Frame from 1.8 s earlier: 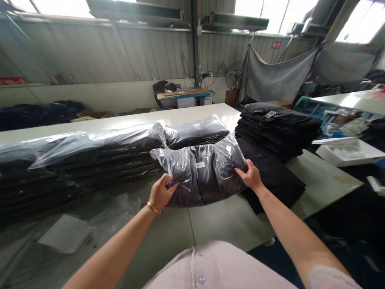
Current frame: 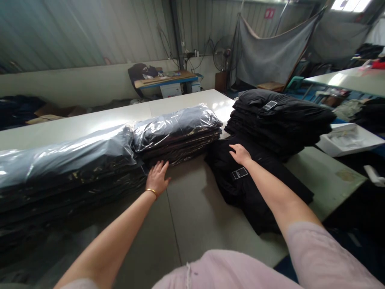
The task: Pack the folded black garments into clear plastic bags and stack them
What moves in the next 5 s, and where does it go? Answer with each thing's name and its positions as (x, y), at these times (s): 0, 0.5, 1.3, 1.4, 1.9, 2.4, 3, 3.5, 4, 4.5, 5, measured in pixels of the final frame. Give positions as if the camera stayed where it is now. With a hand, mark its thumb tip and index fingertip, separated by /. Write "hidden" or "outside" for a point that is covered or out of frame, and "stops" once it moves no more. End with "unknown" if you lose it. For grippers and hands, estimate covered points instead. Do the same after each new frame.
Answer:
folded black garment with tag: (253, 178) (253, 178) (262, 184) (262, 184) (241, 212) (196, 238) (187, 247) (187, 240) (174, 244) stops
left hand: (169, 177)/(168, 162) (206, 232)/(209, 213) (191, 249)/(192, 232) (191, 250)/(192, 234) (189, 249)/(190, 245) (164, 243)/(160, 242) (149, 234)/(139, 221) (162, 244)/(156, 228) (154, 264)/(145, 256) (177, 265)/(179, 253) (178, 260)/(177, 254)
right hand: (231, 151)/(229, 145) (255, 211)/(255, 194) (254, 210)/(253, 192) (257, 205)/(253, 193) (230, 236)/(225, 229) outside (226, 264)/(227, 249) (228, 254)/(232, 228) (211, 229)/(209, 212) (182, 256)/(184, 248) (182, 251)/(186, 251)

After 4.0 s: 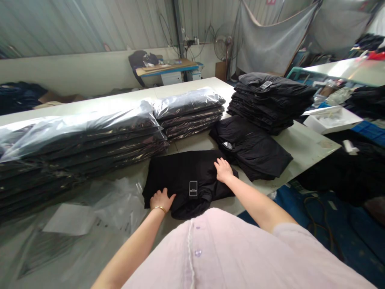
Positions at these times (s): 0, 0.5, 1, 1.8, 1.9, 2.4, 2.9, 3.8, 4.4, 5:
folded black garment with tag: (189, 178) (188, 175) (189, 174) (188, 173) (188, 172) (189, 173) (189, 172) (189, 175) (190, 177) (191, 188)
left hand: (174, 194)/(166, 191) (191, 193)/(192, 188) (192, 188)/(191, 188) (190, 193)/(191, 186) (190, 193)/(192, 184) (193, 189)/(194, 185) (191, 181)/(188, 182) (179, 188)/(174, 177) (165, 189)/(157, 183) (180, 209)/(175, 213)
right hand: (214, 174)/(213, 164) (194, 187)/(195, 184) (194, 183)/(197, 185) (189, 192)/(192, 185) (190, 190)/(191, 182) (198, 189)/(193, 187) (193, 186)/(197, 183) (206, 180)/(206, 169) (210, 183)/(209, 175) (198, 172)/(198, 168)

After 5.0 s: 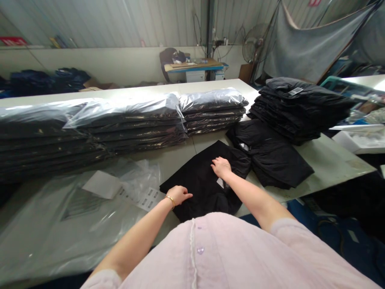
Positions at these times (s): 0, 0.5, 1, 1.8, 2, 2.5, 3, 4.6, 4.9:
clear plastic bag: (123, 193) (123, 193) (123, 193) (123, 188) (125, 186) (152, 177) (178, 168) (199, 157) (199, 157)
white paper sheet: (102, 185) (102, 185) (102, 185) (102, 185) (102, 185) (112, 174) (148, 160) (152, 156) (152, 156)
sheet of size stickers: (141, 197) (141, 197) (140, 201) (132, 202) (137, 200) (123, 187) (141, 177) (123, 186) (123, 186)
left hand: (191, 195)/(186, 198) (191, 201)/(190, 193) (161, 200)/(163, 192) (153, 195)/(156, 187) (155, 197)/(157, 192) (142, 196)/(142, 192) (140, 193)/(136, 188) (170, 179)/(169, 164) (190, 172)/(187, 157)
right hand: (212, 165)/(212, 162) (195, 194)/(198, 178) (196, 195)/(200, 179) (162, 188)/(161, 181) (146, 187)/(146, 182) (190, 159)/(190, 157) (223, 159)/(225, 155) (245, 156)/(245, 155) (244, 156)/(244, 156)

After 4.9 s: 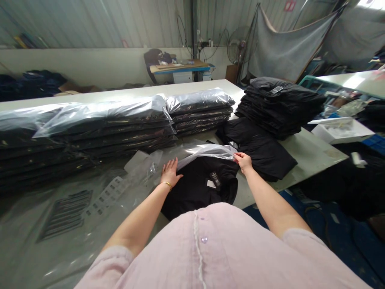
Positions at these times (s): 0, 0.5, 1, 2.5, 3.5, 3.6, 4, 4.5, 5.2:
clear plastic bag: (189, 158) (186, 160) (176, 167) (194, 164) (200, 170) (199, 170) (203, 158) (199, 168) (196, 167)
left hand: (181, 174)/(177, 159) (191, 176)/(194, 172) (199, 184)/(201, 177) (173, 158)/(176, 159) (206, 198)/(218, 183) (205, 199)/(218, 185) (186, 180)/(185, 167) unknown
right hand: (233, 154)/(234, 154) (239, 156)/(246, 152) (197, 169)/(198, 171) (223, 162)/(222, 161) (204, 158)/(198, 146) (201, 158)/(196, 147) (229, 142)/(228, 141) (236, 160)/(234, 153) (228, 148)/(227, 149)

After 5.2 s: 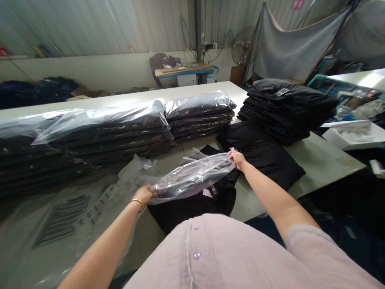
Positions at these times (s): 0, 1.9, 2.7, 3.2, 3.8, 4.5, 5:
folded black garment with tag: (195, 197) (195, 197) (195, 197) (195, 197) (195, 197) (201, 189) (202, 190)
clear plastic bag: (191, 177) (170, 156) (174, 163) (182, 161) (189, 161) (185, 161) (185, 163)
left hand: (156, 194)/(154, 193) (148, 180)/(146, 178) (149, 190)/(150, 188) unknown
right hand: (227, 156)/(227, 156) (202, 131)/(203, 131) (212, 149)/(210, 149) (223, 153)/(223, 156) (234, 160)/(231, 160) (160, 205)/(168, 195) (168, 197)/(170, 193)

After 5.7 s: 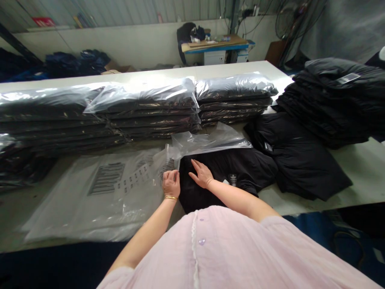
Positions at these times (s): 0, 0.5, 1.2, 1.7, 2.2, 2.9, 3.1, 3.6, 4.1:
folded black garment with tag: (224, 174) (222, 175) (233, 173) (233, 173) (233, 177) (194, 169) (198, 171) stops
clear plastic bag: (208, 141) (207, 152) (212, 146) (219, 156) (224, 169) (190, 161) (195, 163) stops
left hand: (178, 174)/(177, 171) (181, 188)/(182, 187) (181, 178)/(181, 179) (184, 189)/(182, 192) (193, 208)/(189, 205) (157, 191)/(155, 191) (162, 196)/(159, 197) (180, 195)/(174, 181) (179, 191)/(177, 184)
right hand: (189, 173)/(192, 161) (206, 184)/(201, 178) (256, 149)/(255, 150) (265, 163)/(265, 165) (271, 186)/(272, 184) (232, 165)/(232, 165) (241, 171)/(241, 171) (241, 187)/(240, 179) (242, 176)/(240, 176)

